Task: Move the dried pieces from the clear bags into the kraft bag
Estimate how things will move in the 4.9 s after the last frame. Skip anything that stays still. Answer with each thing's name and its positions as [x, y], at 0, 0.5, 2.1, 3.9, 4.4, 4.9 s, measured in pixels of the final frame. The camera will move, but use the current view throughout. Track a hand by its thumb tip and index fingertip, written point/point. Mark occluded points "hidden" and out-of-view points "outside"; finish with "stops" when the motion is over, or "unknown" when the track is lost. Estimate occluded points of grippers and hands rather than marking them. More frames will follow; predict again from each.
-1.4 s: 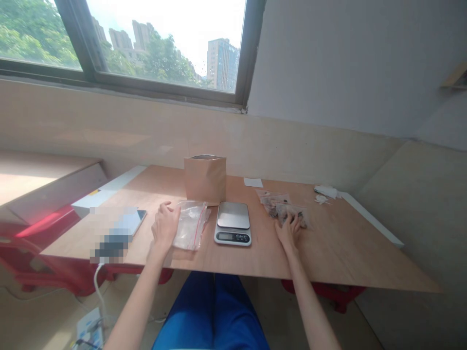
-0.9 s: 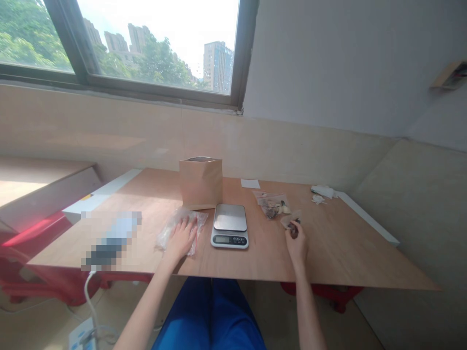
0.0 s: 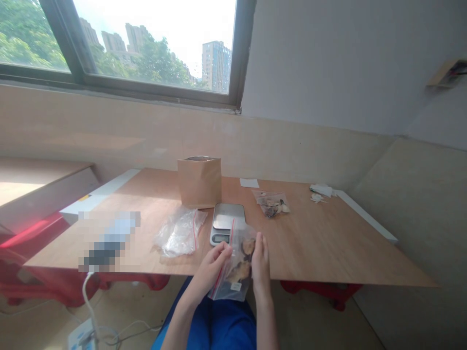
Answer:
clear zip bag of brown dried slices: [236, 262] [221, 256] [231, 249] [204, 235] [186, 222] [190, 223]
tan and brown dried pieces: hidden hidden [228, 256] [236, 234] [232, 205] [205, 151]
left hand: [232, 244]/[228, 257] [223, 239]/[220, 251] [213, 239]/[222, 239] [191, 236]/[204, 233] [177, 221]/[187, 220] [182, 222]/[194, 222]
right hand: [259, 232]/[251, 234] [221, 246]/[224, 260] [254, 241]/[245, 236] [242, 233]/[242, 228] [237, 205]/[239, 197] [203, 154]/[200, 144]

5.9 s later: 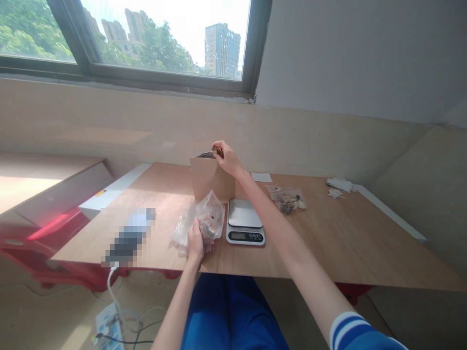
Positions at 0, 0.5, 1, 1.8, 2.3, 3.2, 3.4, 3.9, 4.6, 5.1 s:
clear zip bag of brown dried slices: [209, 218] [209, 217] [209, 219] [211, 216] [209, 214] [206, 212] [206, 213] [208, 212] [213, 207] [213, 205]
small brown dried piece: hidden hidden hidden [219, 208] [222, 196] [216, 155] hidden hidden hidden hidden
left hand: [199, 218]/[210, 218] [198, 218]/[206, 220] [196, 217]/[208, 221] [207, 221]/[208, 212] [204, 218]/[205, 217] [197, 220]/[200, 218] [197, 220]/[200, 219] [201, 218]/[203, 215] [209, 220]/[204, 210] [205, 217]/[207, 212]
right hand: [216, 153]/[212, 147] [214, 165]/[207, 163] [215, 226]/[209, 229] [214, 219]/[219, 216] [215, 203]/[216, 196] [215, 145]/[213, 147] [209, 156]/[207, 154] [216, 185]/[212, 190] [208, 218]/[205, 214] [210, 214]/[207, 212]

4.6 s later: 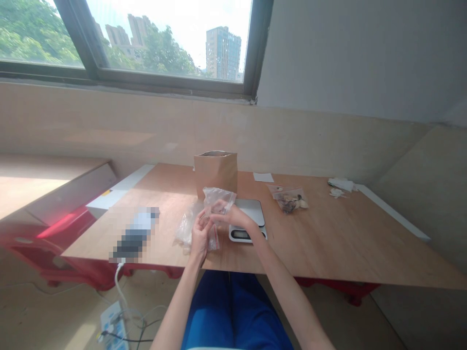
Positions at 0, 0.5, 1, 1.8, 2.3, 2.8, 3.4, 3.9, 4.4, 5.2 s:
clear zip bag of brown dried slices: [216, 206] [216, 204] [207, 205] [209, 206] [213, 206] [231, 217] [242, 229] [216, 229] [205, 224] [203, 222]
tan dried slice with dark rim: hidden [213, 210] [226, 174] [212, 156] hidden hidden hidden hidden hidden hidden
left hand: [212, 219]/[207, 209] [208, 216]/[210, 211] [201, 217]/[202, 213] [201, 217]/[204, 213] [204, 217]/[205, 214] [215, 218]/[218, 217] [226, 208]/[231, 212] [210, 206]/[208, 212] [198, 214]/[186, 204] [214, 237]/[209, 222]
right hand: [211, 217]/[208, 212] [213, 213]/[210, 211] [230, 171]/[230, 168] [212, 155]/[209, 155] [219, 178]/[221, 177] [243, 204]/[243, 205] [251, 207]/[246, 209] [223, 235]/[220, 231] [213, 223]/[216, 224] [286, 210]/[283, 207]

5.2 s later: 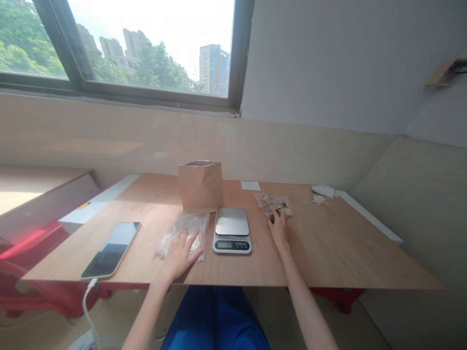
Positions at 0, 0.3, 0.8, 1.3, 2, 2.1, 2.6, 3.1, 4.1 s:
clear zip bag of pale and dark dried pieces: [277, 208] [277, 225] [236, 255] [218, 237] [233, 248] [235, 243] [230, 252] [213, 240] [203, 236]
dark and orange dried slice: hidden hidden hidden hidden [229, 240] [237, 239] [225, 240] [217, 232] [215, 226]
pale round dried pieces: hidden hidden [236, 261] [232, 261] [228, 260] [232, 244] [223, 256] [208, 249] [201, 240]
left hand: [199, 249]/[195, 233] [214, 237]/[212, 220] [234, 245]/[229, 253] [227, 239]/[226, 248] [216, 240]/[211, 252] [213, 238]/[208, 252] [214, 239]/[229, 236] [199, 232]/[206, 225] [191, 220]/[199, 223]
right hand: [271, 218]/[269, 215] [282, 222]/[283, 221] [263, 238]/[268, 230] [228, 247]/[223, 249] [253, 243]/[254, 250] [263, 242]/[263, 249] [254, 241]/[247, 247] [214, 236]/[208, 229] [205, 226]/[207, 220]

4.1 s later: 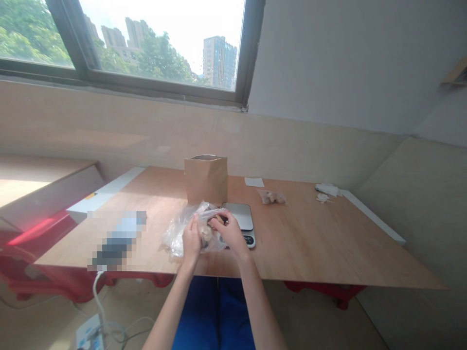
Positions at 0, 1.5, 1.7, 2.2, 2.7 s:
dark and orange dried slice: [221, 220] [206, 155] [205, 161] [213, 154] hidden
right hand: [211, 220]/[213, 214] [214, 152]/[208, 153] [213, 158]/[209, 159] [218, 151]/[213, 154] [210, 167]/[200, 162]

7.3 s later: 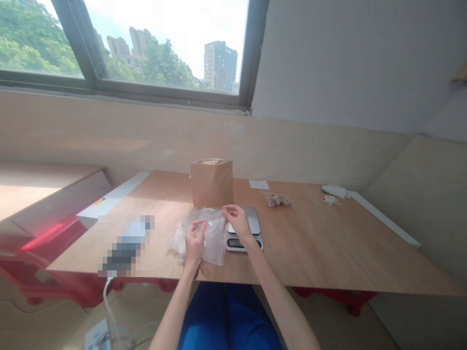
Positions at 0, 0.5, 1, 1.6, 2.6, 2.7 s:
clear zip bag of pale and dark dried pieces: [212, 234] [212, 225] [204, 232] [199, 232] [198, 236] [198, 236]
clear zip bag of small dried pieces: [277, 200] [277, 200] [278, 199] [279, 218] [234, 225] [233, 225]
left hand: [206, 222]/[204, 224] [199, 211]/[195, 219] [192, 223]/[191, 215] [207, 236]/[212, 226] [235, 232]/[237, 241] [237, 233]/[238, 243]
right hand: [221, 212]/[223, 209] [240, 204]/[234, 204] [270, 205]/[266, 198] [286, 212]/[280, 211] [236, 242]/[235, 240] [237, 241]/[234, 243]

